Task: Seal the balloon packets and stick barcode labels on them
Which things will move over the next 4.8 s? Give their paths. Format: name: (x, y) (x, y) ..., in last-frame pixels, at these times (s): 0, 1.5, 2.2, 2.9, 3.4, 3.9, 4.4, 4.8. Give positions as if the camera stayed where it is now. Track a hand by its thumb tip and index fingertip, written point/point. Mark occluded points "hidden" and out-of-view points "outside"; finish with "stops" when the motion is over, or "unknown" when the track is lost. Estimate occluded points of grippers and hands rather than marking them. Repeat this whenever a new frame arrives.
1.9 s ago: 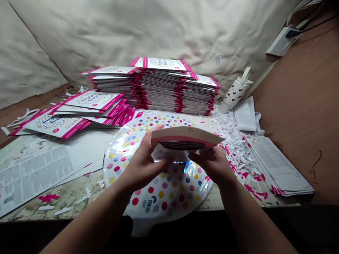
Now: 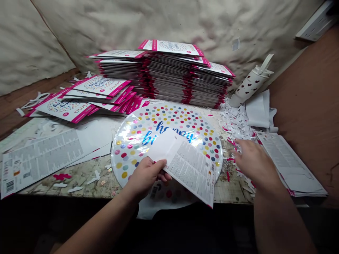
pink and white balloon packet: (185, 164) (173, 143) (168, 142) (188, 159) (94, 85) (94, 85) (97, 84) (97, 84)
polka-dot birthday foil balloon: (162, 141) (162, 141) (162, 141) (162, 141) (162, 141) (162, 141) (168, 147) (172, 141)
left hand: (172, 161)/(174, 171) (169, 171)/(163, 180) (163, 161)/(166, 169) (144, 168)/(154, 151) (87, 88)/(94, 87) (91, 88)/(91, 93) (169, 194)/(168, 193) (134, 165)/(143, 159)
right hand: (227, 151)/(225, 142) (181, 163)/(173, 153) (169, 164)/(170, 165) (199, 165)/(193, 146) (195, 169)/(190, 159) (195, 199)/(184, 185) (201, 193)/(194, 197) (188, 171)/(190, 177)

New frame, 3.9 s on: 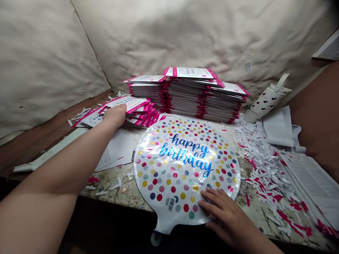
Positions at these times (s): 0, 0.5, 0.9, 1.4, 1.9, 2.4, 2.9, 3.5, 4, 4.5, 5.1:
polka-dot birthday foil balloon: (185, 162) (186, 161) (189, 156) (186, 157) (188, 141) (185, 139) (181, 137) (186, 141) (186, 143) (188, 143) (182, 144)
left hand: (126, 106)/(124, 110) (187, 210)/(185, 208) (154, 175)/(162, 170) (150, 182)/(166, 181) (150, 142)/(148, 146) (172, 171)/(169, 151) (180, 174)/(174, 150) (196, 174)/(191, 153) (199, 174)/(188, 151) (200, 174)/(194, 154) (200, 174)/(192, 156)
right hand: (213, 220)/(200, 203) (219, 214)/(212, 217) (205, 187)/(207, 195) (236, 194)/(223, 174) (230, 162)/(228, 163) (220, 140)/(226, 144) (219, 162)/(216, 151) (196, 166)/(198, 152) (209, 168)/(216, 152) (216, 171)/(219, 155) (223, 154)/(234, 143)

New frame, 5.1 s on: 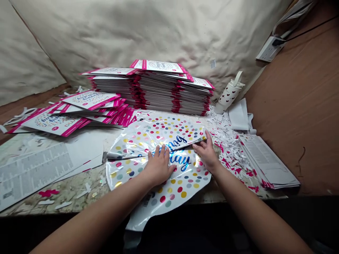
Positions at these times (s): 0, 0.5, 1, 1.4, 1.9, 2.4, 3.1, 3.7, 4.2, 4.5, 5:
polka-dot birthday foil balloon: (156, 138) (150, 134) (144, 139) (143, 141) (151, 138) (199, 133) (163, 171) (161, 161) (161, 156) (161, 156) (162, 153)
polka-dot birthday foil balloon: (164, 183) (132, 175) (141, 181) (137, 182) (147, 189) (153, 161) (156, 139) stops
right hand: (195, 143)/(204, 132) (134, 161)/(135, 144) (142, 164)/(134, 159) (139, 163)/(133, 160) (136, 156)/(134, 156) (208, 127)/(209, 130) (179, 179)/(170, 177) (187, 166)/(187, 174) (183, 152)/(186, 155) (175, 176)/(169, 165) (184, 174)/(178, 168)

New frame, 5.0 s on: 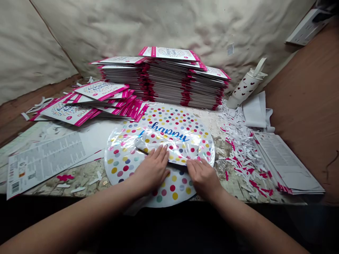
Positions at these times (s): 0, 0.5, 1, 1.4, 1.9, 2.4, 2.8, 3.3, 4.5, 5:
pink and white balloon packet: (288, 161) (288, 161) (288, 161) (288, 161) (288, 161) (291, 161) (181, 151) (171, 167) (170, 171) (182, 146)
polka-dot birthday foil balloon: (169, 147) (179, 176) (174, 151) (171, 154) (173, 147) (187, 179) (176, 181) (212, 150) (203, 152) (191, 141)
left hand: (166, 167)/(168, 152) (166, 178)/(182, 171) (166, 157)/(159, 165) (162, 150)/(157, 155) (169, 146)/(163, 147) (166, 167)/(172, 158) (166, 175)/(179, 171) (157, 174)/(157, 174) (192, 161)/(192, 159) (186, 141)/(192, 132)
right hand: (192, 170)/(186, 163) (192, 171)/(189, 160) (185, 151)/(185, 157) (165, 154)/(164, 142) (208, 138)/(216, 125) (267, 143)/(264, 131) (186, 177)/(176, 159) (213, 152)/(213, 150) (199, 149)/(202, 145) (204, 150)/(200, 143)

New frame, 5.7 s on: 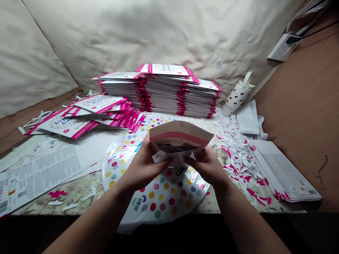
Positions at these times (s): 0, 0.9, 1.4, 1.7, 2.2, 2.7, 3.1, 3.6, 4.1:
pink and white balloon packet: (180, 140) (184, 193) (182, 195) (183, 197) (176, 179) (163, 145) (161, 165) (159, 165) (168, 163)
polka-dot birthday foil balloon: (156, 173) (156, 173) (156, 173) (156, 173) (156, 173) (152, 164) (148, 159) (155, 161) (161, 160)
left hand: (171, 160)/(165, 137) (172, 169)/(169, 179) (171, 171)/(170, 179) (173, 172)/(168, 184) (165, 168)/(164, 168) (173, 203)/(180, 186) (143, 194)/(142, 194) (140, 187)/(153, 175) (156, 195)/(167, 185)
right hand: (186, 158)/(187, 143) (174, 166)/(172, 168) (177, 166)/(173, 168) (181, 172)/(178, 176) (226, 151)/(224, 147) (188, 158)/(178, 149) (185, 165)/(174, 160) (202, 164)/(193, 163) (180, 194)/(173, 184)

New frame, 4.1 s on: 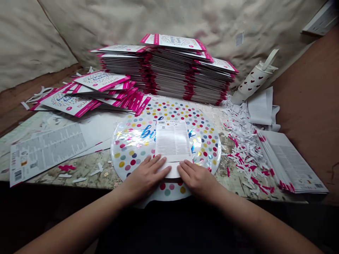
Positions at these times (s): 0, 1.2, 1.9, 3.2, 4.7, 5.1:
pink and white balloon packet: (173, 147) (162, 137) (169, 134) (102, 80) stops
polka-dot birthday foil balloon: (165, 145) (165, 145) (165, 145) (167, 146) (175, 139) (166, 146)
left hand: (159, 177)/(170, 168) (160, 155)/(161, 159) (159, 152)/(161, 158) (161, 181)/(161, 171) (142, 203)/(143, 198) (122, 173)/(145, 153)
right hand: (184, 177)/(176, 168) (175, 160)/(169, 152) (172, 149)/(174, 155) (194, 195)/(181, 185) (200, 150)/(198, 157) (190, 198)/(180, 172)

